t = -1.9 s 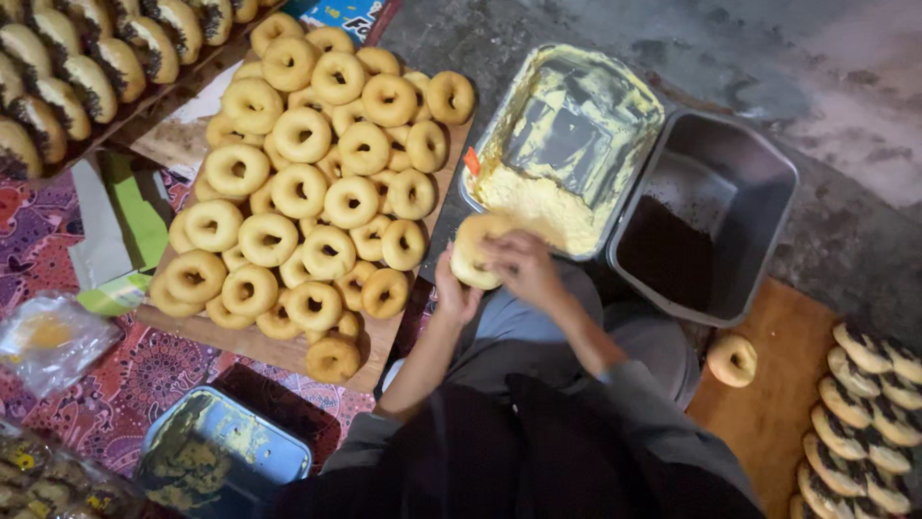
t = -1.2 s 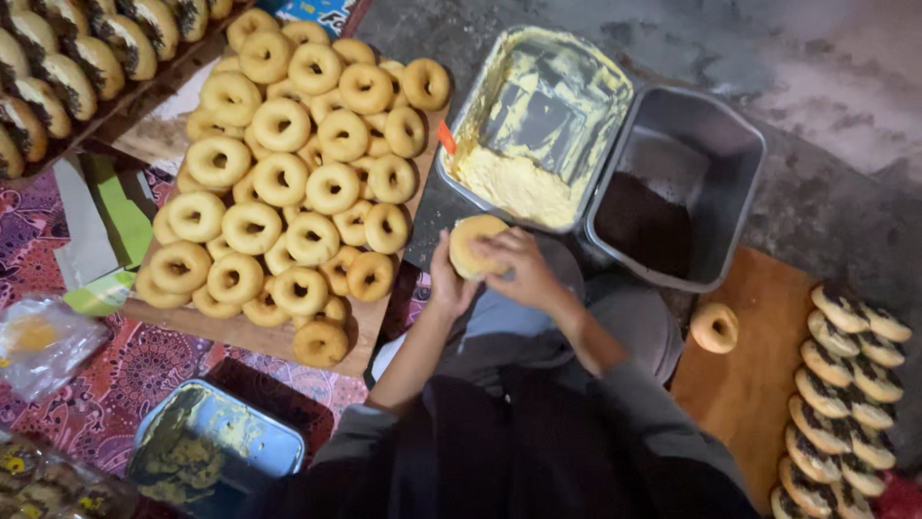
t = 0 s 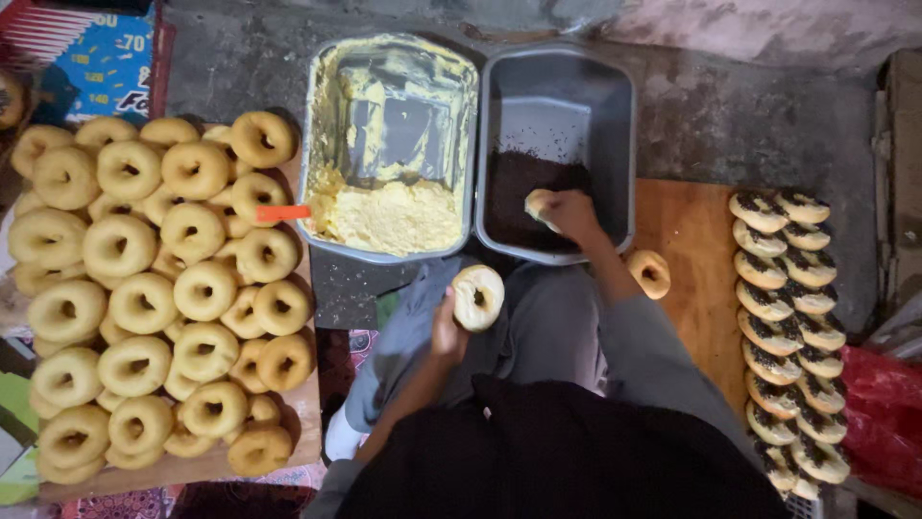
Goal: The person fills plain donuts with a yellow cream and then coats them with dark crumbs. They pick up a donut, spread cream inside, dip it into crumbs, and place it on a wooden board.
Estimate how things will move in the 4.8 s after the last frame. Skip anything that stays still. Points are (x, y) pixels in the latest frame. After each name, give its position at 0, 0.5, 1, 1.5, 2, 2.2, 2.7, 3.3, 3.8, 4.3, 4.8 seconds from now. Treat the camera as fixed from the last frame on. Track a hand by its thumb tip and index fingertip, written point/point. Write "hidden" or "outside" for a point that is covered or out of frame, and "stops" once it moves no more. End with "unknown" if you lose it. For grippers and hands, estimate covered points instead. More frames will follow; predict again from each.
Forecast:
pale ring donut: (545, 208) (672, 314) (750, 431) (762, 424) stops
pale ring donut: (477, 297) (457, 289) (450, 294) (495, 315) (542, 259) (536, 256) (546, 258) (549, 252) (551, 253) (548, 244) (588, 156)
left hand: (444, 285)/(467, 273) (427, 283)/(452, 273) (422, 286)/(451, 273) (480, 286)/(491, 282) (459, 260)/(476, 263) (459, 259)/(477, 261) (460, 259)/(479, 260) (460, 260)/(478, 259) (462, 264)/(479, 262) (466, 265)/(482, 260) (463, 290)/(484, 285)
right hand: (542, 218)/(536, 204) (682, 328)/(676, 308) (741, 420)/(742, 414) (515, 293)/(498, 294) (570, 238)/(544, 232) (565, 238)/(539, 232) (576, 235)/(552, 230) (580, 231)/(551, 227) (583, 233)/(555, 229) (585, 238)/(553, 228) (583, 150)/(583, 138)

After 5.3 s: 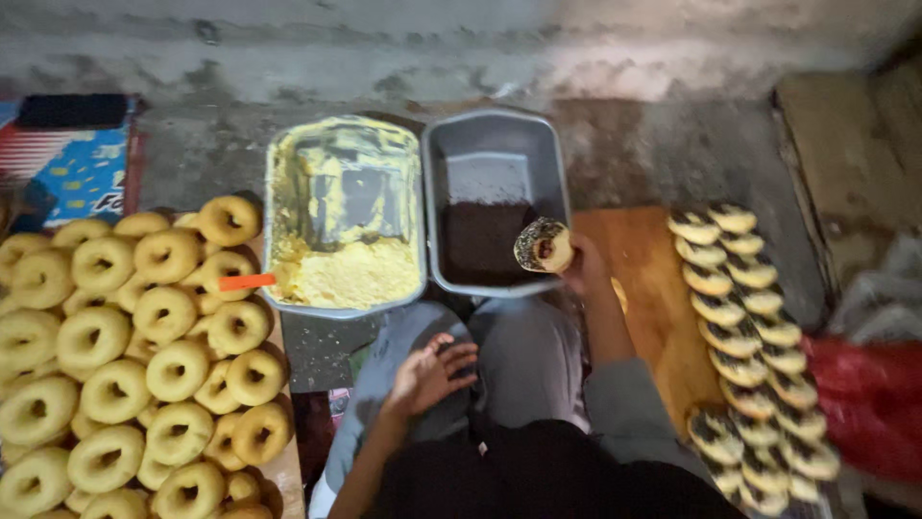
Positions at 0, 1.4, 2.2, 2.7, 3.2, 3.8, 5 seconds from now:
pale ring donut: (545, 247) (577, 277) (711, 410) hidden hidden (702, 406) (702, 406)
golden ring donut: (617, 296) (617, 296) (617, 296) (617, 296) (625, 359) (355, 508) (261, 356)
browned ring donut: outside outside outside outside outside (279, 491) (325, 358)
left hand: (425, 347)/(449, 340) (427, 357)/(451, 348) (420, 361)/(443, 349) (425, 367)/(447, 355) (271, 489)/(275, 489) (268, 497)/(261, 489) (283, 358)/(318, 337)
right hand: (570, 240)/(557, 235) (606, 287)/(593, 267) (712, 426)/(749, 409) (678, 371)/(734, 363) (626, 292)/(636, 281) (442, 392)/(438, 361) (339, 336)/(323, 319)

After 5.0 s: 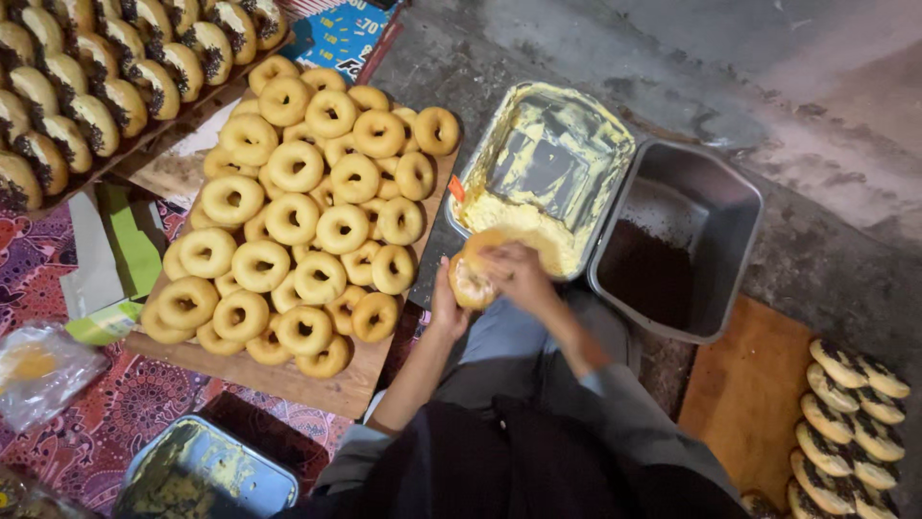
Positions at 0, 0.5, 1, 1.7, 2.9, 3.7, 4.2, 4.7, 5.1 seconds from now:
golden ring donut: (490, 252) (539, 235) (544, 268) (569, 315) (674, 258) (752, 436) (760, 490) stops
browned ring donut: (471, 280) (484, 285) (502, 297) (517, 318) (526, 313) (515, 313) (550, 359) (648, 278) (688, 320)
left hand: (442, 260)/(474, 259) (457, 269)/(486, 268) (476, 283)/(509, 277) (510, 292)/(542, 294) (510, 293)/(536, 289) (504, 291)/(530, 289) (564, 322)/(583, 334) (541, 294)/(558, 296) (538, 294)/(556, 296)
right hand: (499, 269)/(495, 247) (509, 259)/(512, 237) (534, 298)/(539, 269) (572, 369)/(571, 339) (672, 265)/(674, 249) (779, 452)/(787, 451) (671, 405)/(672, 394) (656, 271)/(662, 261) (737, 327)/(722, 311)

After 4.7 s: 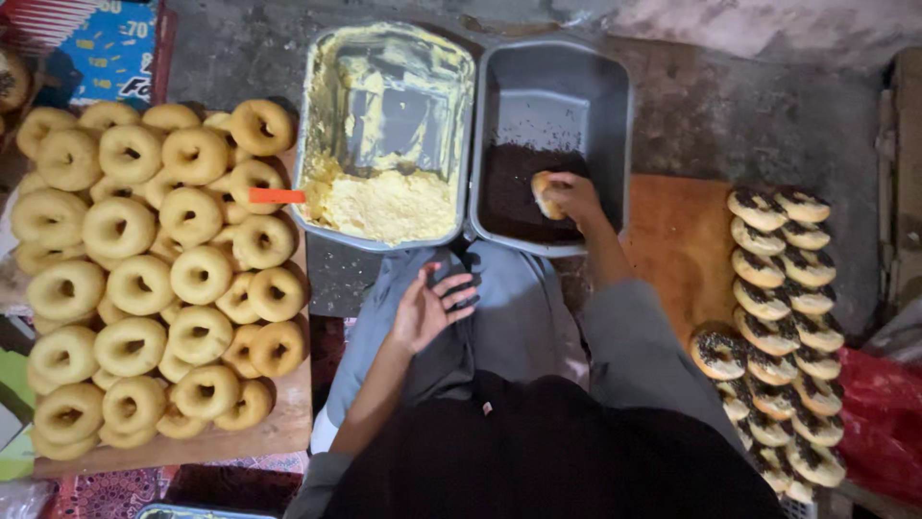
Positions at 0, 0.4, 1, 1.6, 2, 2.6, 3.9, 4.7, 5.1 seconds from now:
browned ring donut: (549, 195) (600, 223) (716, 330) (722, 324) (708, 333) stops
browned ring donut: (278, 349) (278, 349) (278, 349) (278, 349) (278, 349) (278, 349) (345, 312) (324, 283) (350, 266)
golden ring donut: (245, 350) (245, 350) (245, 350) (245, 350) (245, 350) (245, 350) (326, 333) (330, 294) (341, 283)
left hand: (417, 272)/(439, 264) (415, 272)/(437, 265) (410, 270)/(435, 266) (408, 273)/(434, 267) (356, 315)/(384, 308) (248, 395)/(217, 411) (289, 322)/(300, 315) (295, 284)/(330, 265) (295, 281)/(330, 264)
right hand: (546, 190)/(550, 175) (637, 218)/(620, 206) (744, 346)/(751, 343) (698, 356)/(768, 337) (701, 332)/(765, 327) (584, 295)/(624, 276) (347, 347)/(335, 317) (341, 283)/(325, 267) (354, 305)/(339, 285)

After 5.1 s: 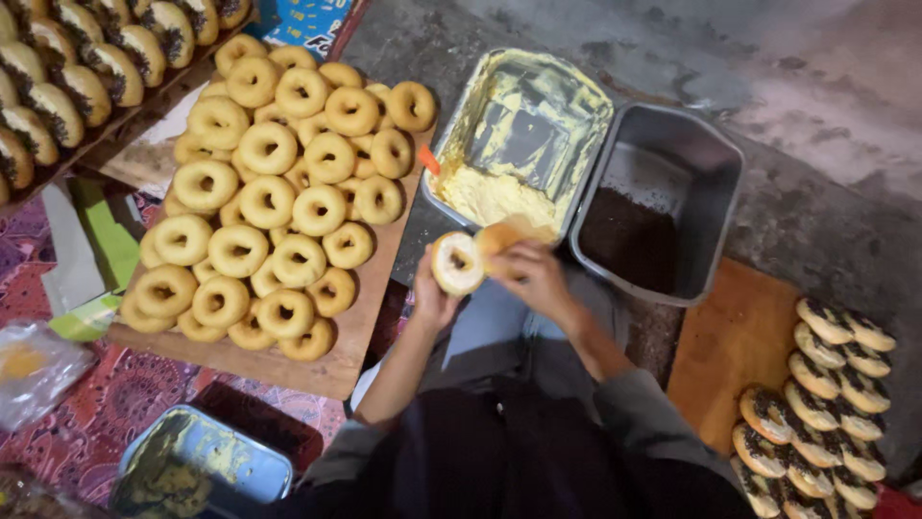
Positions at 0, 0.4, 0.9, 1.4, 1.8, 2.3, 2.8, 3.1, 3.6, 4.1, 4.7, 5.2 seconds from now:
browned ring donut: (507, 242) (630, 224) (667, 262) (787, 372) (801, 364) stops
golden ring donut: (458, 262) (502, 281) (516, 293) (518, 283) (556, 320) (643, 248) (724, 319) (780, 351) (788, 346) (775, 357) (826, 357) (826, 357)
left hand: (429, 246)/(461, 242) (477, 262)/(506, 264) (487, 272)/(516, 274) (486, 260)/(518, 263) (541, 295)/(556, 299) (522, 267)/(543, 267) (514, 262)/(538, 263) (512, 260)/(534, 262) (513, 256)/(535, 257) (509, 259)/(531, 261) outside/(693, 518) (596, 422)/(591, 408)
right hand: (491, 278)/(489, 256) (622, 239)/(628, 218) (682, 272)/(670, 257) (794, 388)/(803, 385) (673, 340)/(668, 327) (633, 251)/(635, 246) (746, 340)/(740, 326) (799, 366)/(800, 362) (748, 372)/(810, 373) (747, 351)/(813, 352) (674, 259)/(709, 224) (610, 295)/(601, 269)

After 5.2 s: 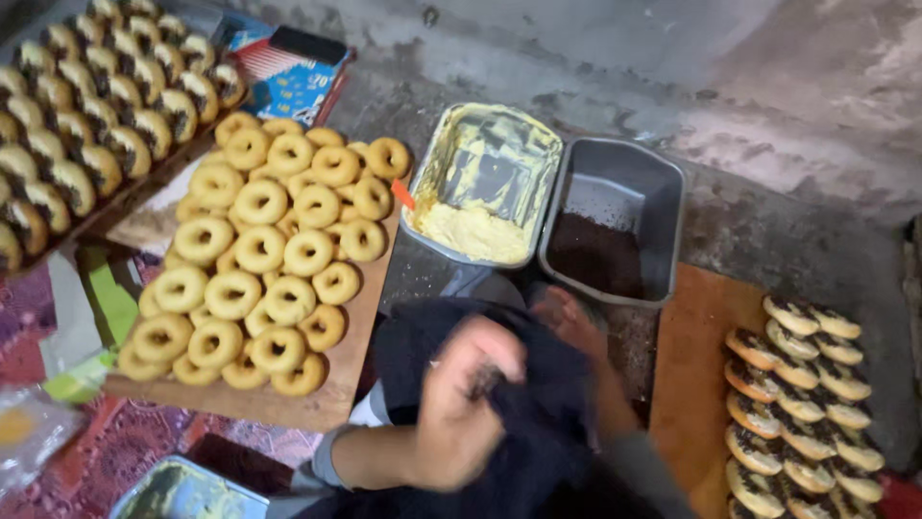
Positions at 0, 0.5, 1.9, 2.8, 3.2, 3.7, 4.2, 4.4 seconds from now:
gray tub of dark crumbs: (612, 221) (612, 221) (646, 199) (630, 207) (594, 226) stops
golden ring donut: (278, 350) (278, 350) (278, 350) (278, 350) (278, 350) (246, 310) (457, 347) (439, 345)
pale ring donut: (290, 300) (290, 300) (290, 300) (290, 300) (290, 300) (286, 275) (505, 357) (517, 352)
left hand: (512, 377)/(506, 364) outside (483, 402)/(461, 347) (485, 400)/(463, 347) (302, 328)/(277, 339) (293, 275)/(251, 280) (460, 351)/(444, 340) (445, 341)/(427, 336)
right hand: (564, 312)/(555, 291) (569, 328)/(547, 302) (605, 268)/(603, 263) (604, 272)/(597, 266) (597, 301)/(593, 304) (555, 320)/(563, 303) (517, 337)/(504, 335) (541, 345)/(523, 339)

